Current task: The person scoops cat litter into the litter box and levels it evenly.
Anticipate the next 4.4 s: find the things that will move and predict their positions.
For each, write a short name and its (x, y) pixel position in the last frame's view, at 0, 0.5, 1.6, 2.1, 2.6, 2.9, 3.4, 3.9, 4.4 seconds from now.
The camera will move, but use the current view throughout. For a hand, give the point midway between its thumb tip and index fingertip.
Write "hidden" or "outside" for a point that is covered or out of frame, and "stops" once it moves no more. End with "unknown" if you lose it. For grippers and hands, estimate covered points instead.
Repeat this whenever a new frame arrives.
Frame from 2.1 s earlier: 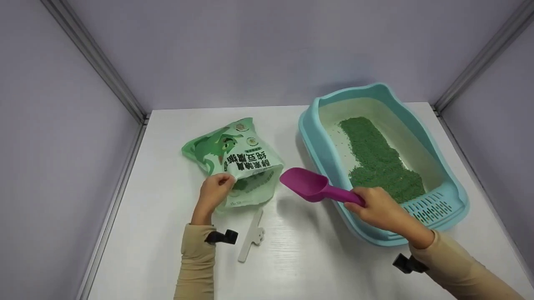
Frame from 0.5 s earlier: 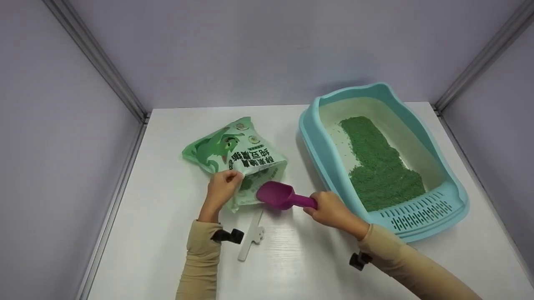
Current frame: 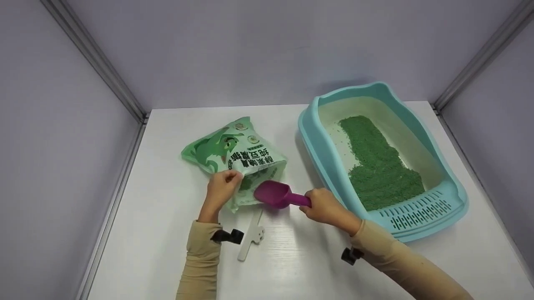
purple plastic scoop: (280, 196) (271, 194) (255, 188) (254, 189) (255, 189) (258, 191) (258, 190) (264, 190) (275, 195)
right hand: (306, 205) (296, 203) (274, 199) (270, 202) (273, 205) (278, 210) (279, 210) (285, 212) (301, 218)

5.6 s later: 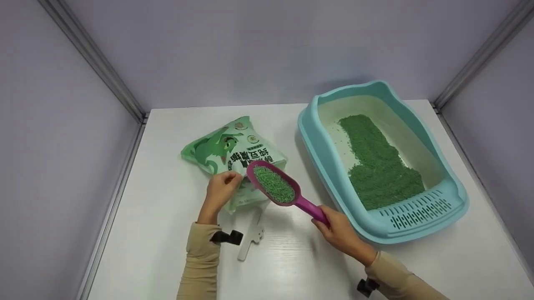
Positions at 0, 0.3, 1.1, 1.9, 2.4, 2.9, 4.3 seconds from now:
purple plastic scoop: (285, 192) (285, 189) (306, 161) (330, 149) (349, 135) (360, 129) (368, 126)
right hand: (315, 215) (316, 211) (334, 192) (356, 179) (372, 169) (382, 164) (387, 151)

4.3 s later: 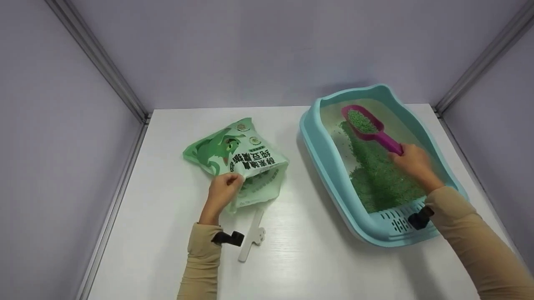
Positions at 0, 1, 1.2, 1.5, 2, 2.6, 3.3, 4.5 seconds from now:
purple plastic scoop: (370, 129) (361, 134) (359, 136) (357, 138) (351, 136) (352, 134) (361, 147) (372, 163)
right hand: (389, 154) (381, 152) (378, 151) (374, 151) (367, 145) (366, 137) (375, 154) (390, 169)

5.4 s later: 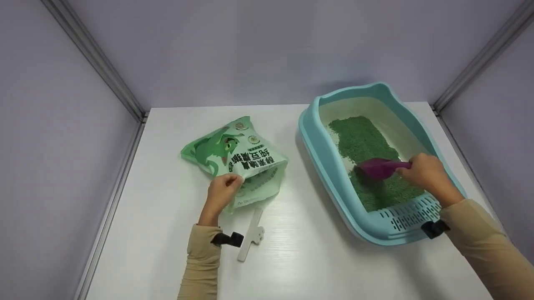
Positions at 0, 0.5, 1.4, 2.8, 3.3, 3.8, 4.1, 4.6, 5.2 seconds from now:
purple plastic scoop: (382, 169) (366, 147) (374, 171) (376, 167) (374, 161) (370, 155) (367, 151) (355, 157) (339, 170)
right hand: (400, 171) (385, 159) (397, 180) (397, 180) (399, 182) (395, 179) (394, 176) (386, 183) (371, 195)

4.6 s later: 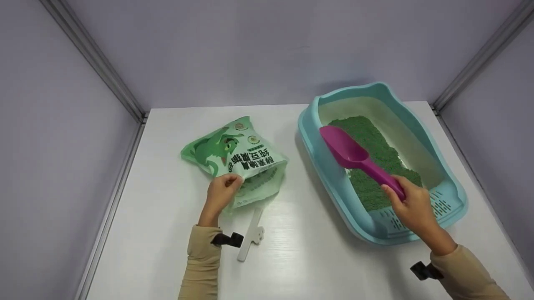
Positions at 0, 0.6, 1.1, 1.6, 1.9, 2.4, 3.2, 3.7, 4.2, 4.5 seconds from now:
purple plastic scoop: (355, 157) (338, 170) (326, 180) (317, 192) (310, 199) (300, 219) (299, 223) (298, 223) (300, 226) (301, 226)
right hand: (385, 182) (370, 194) (360, 201) (351, 212) (345, 217) (332, 233) (329, 238) (331, 243) (331, 249) (329, 249)

